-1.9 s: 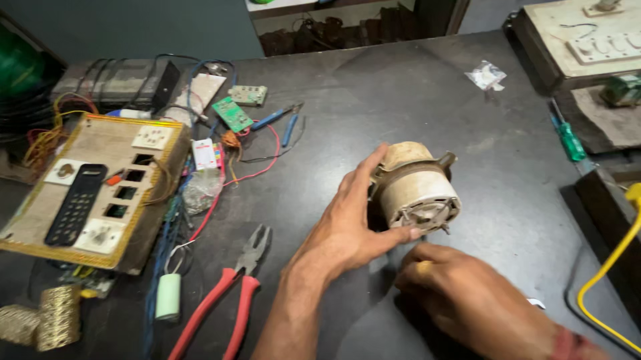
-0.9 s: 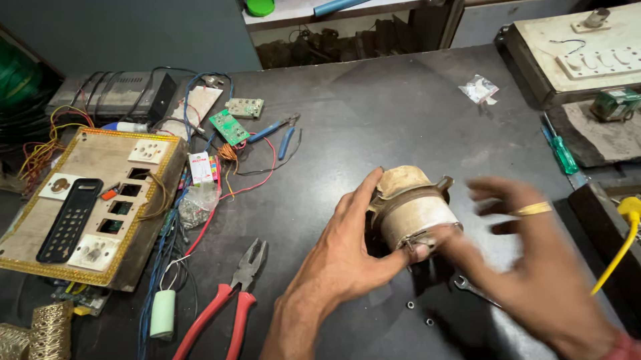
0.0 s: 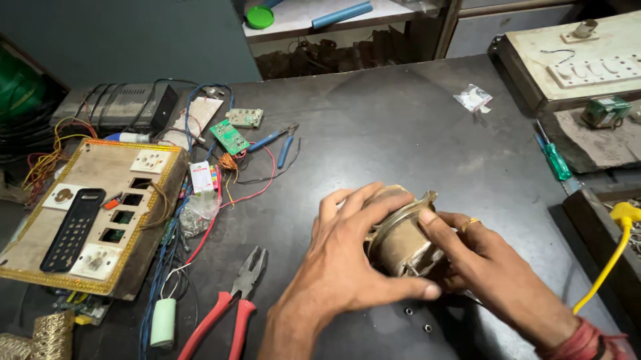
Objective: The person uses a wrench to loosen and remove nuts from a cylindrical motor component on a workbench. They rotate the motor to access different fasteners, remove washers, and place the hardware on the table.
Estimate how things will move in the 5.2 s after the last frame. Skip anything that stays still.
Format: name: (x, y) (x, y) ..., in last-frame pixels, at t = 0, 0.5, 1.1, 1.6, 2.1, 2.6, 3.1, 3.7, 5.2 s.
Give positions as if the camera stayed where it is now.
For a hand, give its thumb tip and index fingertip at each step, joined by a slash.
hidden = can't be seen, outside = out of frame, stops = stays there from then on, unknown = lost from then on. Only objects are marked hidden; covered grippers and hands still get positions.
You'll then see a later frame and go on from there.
cylindrical beige motor: (403, 232) (407, 228) (404, 221) (406, 219) (418, 217) (431, 218) (399, 219) stops
small steel wrench: (487, 301) (487, 301) (471, 299) (508, 249) (488, 250) (517, 239) (463, 240) (447, 249) (414, 271)
small steel nut: hidden hidden hidden hidden (450, 250) (442, 246) (435, 243) (436, 243) hidden
left hand: (429, 294)/(406, 197) (418, 271)/(409, 194) (406, 277)/(374, 176) (404, 262)/(382, 167) (428, 264)/(434, 190) (443, 263)/(445, 194) (407, 253)/(410, 192) (407, 251)/(410, 191) (401, 271)/(417, 194)
right hand: (433, 224)/(428, 225) (480, 302)/(492, 296) (483, 311)/(497, 301) (491, 242)/(483, 239) (480, 260)/(470, 255) (508, 246)/(502, 241) (459, 246)/(459, 248) (452, 251)/(452, 266) (387, 281)/(387, 264)

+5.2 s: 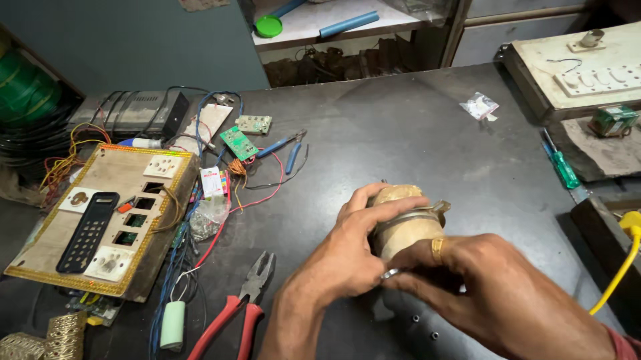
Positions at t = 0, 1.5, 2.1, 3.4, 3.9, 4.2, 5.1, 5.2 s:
cylindrical beige motor: (407, 222) (406, 231) stops
small steel wrench: (421, 278) (476, 245) (476, 249) (480, 246) (480, 241) (478, 256) (472, 264) (472, 250)
left hand: (407, 279)/(424, 203) (417, 270)/(419, 205) (418, 272)/(421, 207) (418, 274)/(422, 210) (416, 273)/(422, 209) (417, 284)/(425, 220) (415, 281)/(423, 219) (415, 276)/(423, 212)
right hand: (394, 288)/(394, 271) (460, 253)/(475, 274) (445, 264)/(470, 287) (448, 262)/(473, 292) (446, 270)/(467, 280) (450, 278)/(466, 298) (440, 280)/(461, 296) (451, 281)/(479, 295)

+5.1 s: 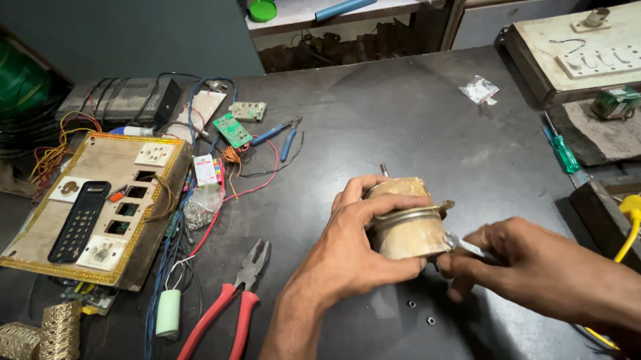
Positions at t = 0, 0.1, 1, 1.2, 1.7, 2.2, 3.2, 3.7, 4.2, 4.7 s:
small steel wrench: (471, 249) (471, 235) (485, 222) (472, 238) (499, 216) (475, 230) (475, 230) (473, 230) (477, 217) (477, 221)
left hand: (413, 266)/(421, 203) (412, 262)/(421, 197) (412, 258)/(418, 193) (412, 258)/(418, 194) (414, 257)/(417, 193) (421, 254)/(417, 193) stops
right hand: (438, 265)/(460, 281) (449, 266)/(478, 280) (447, 252)/(473, 264) (438, 248)/(463, 269) (465, 240)/(482, 262) (441, 249)/(463, 263) (458, 250)/(483, 276) (442, 252)/(469, 273) (441, 250)/(462, 246) (438, 251)/(463, 248)

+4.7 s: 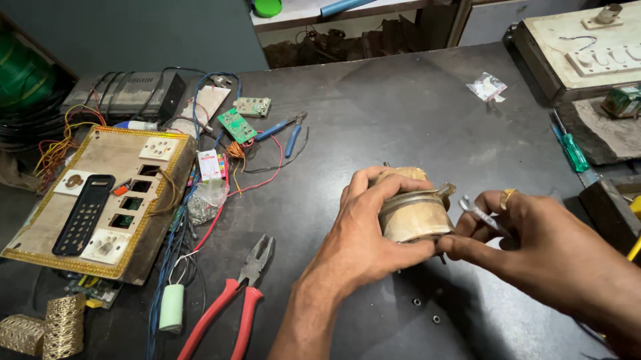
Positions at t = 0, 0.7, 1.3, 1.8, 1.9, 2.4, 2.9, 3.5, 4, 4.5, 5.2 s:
right hand: (445, 247)/(470, 244) (456, 241)/(464, 240) (443, 245)/(453, 240) (451, 252)/(456, 244) (452, 248)/(452, 240) (453, 247)/(461, 240) (445, 242)/(455, 232) (439, 240)/(451, 235) (447, 252)/(458, 245) (448, 247)/(455, 240) (449, 254)/(452, 245)

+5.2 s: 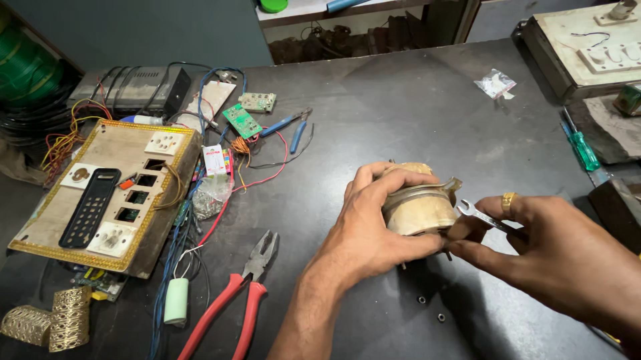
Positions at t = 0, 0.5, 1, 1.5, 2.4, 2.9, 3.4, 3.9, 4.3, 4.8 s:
cylindrical beige motor: (418, 205) (418, 205) (418, 205) (420, 206) (425, 220) (439, 246) (432, 241) (425, 235) (419, 229) (442, 219)
small steel wrench: (490, 220) (490, 216) (488, 217) (507, 219) (509, 265) (511, 283) (479, 276) (476, 253) (454, 228) (470, 259)
small steel nut: hidden hidden hidden hidden (413, 258) (431, 284) (426, 280) (421, 273) (414, 264) (422, 262)
left hand: (431, 243)/(430, 182) (433, 244)/(430, 181) (433, 243)/(430, 182) (438, 244)/(430, 182) (424, 272)/(436, 196) (440, 299)/(450, 218) (427, 292)/(444, 212) (430, 290)/(444, 201) (435, 285)/(425, 187) (439, 254)/(433, 185)
right hand: (455, 252)/(459, 243) (459, 251)/(475, 245) (450, 247)/(473, 241) (475, 270)/(494, 268) (499, 283)/(496, 270) (498, 292)/(497, 293) (456, 289)/(472, 285) (442, 273)/(458, 260) (452, 232)/(450, 223) (384, 311)/(350, 270)

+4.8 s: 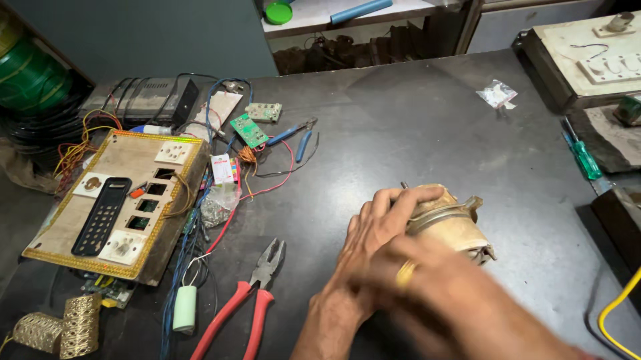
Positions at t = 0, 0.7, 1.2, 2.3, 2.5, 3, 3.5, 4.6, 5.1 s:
small steel wrench: (472, 265) (496, 310) (497, 204) (485, 222) stops
left hand: (442, 260)/(435, 192) (433, 298)/(437, 195) (438, 299)/(436, 191) (426, 292)/(435, 189) (427, 291)/(438, 190) (433, 293)/(437, 191) (428, 289)/(437, 190) (435, 296)/(435, 190) (436, 297)/(435, 191)
right hand: (388, 316)/(355, 276) (475, 336)/(455, 328) (468, 282)/(470, 263) (426, 312)/(423, 287) (437, 310)/(429, 283) (437, 314)/(430, 283) (424, 314)/(426, 271) (436, 305)/(437, 277) (450, 299)/(427, 276)

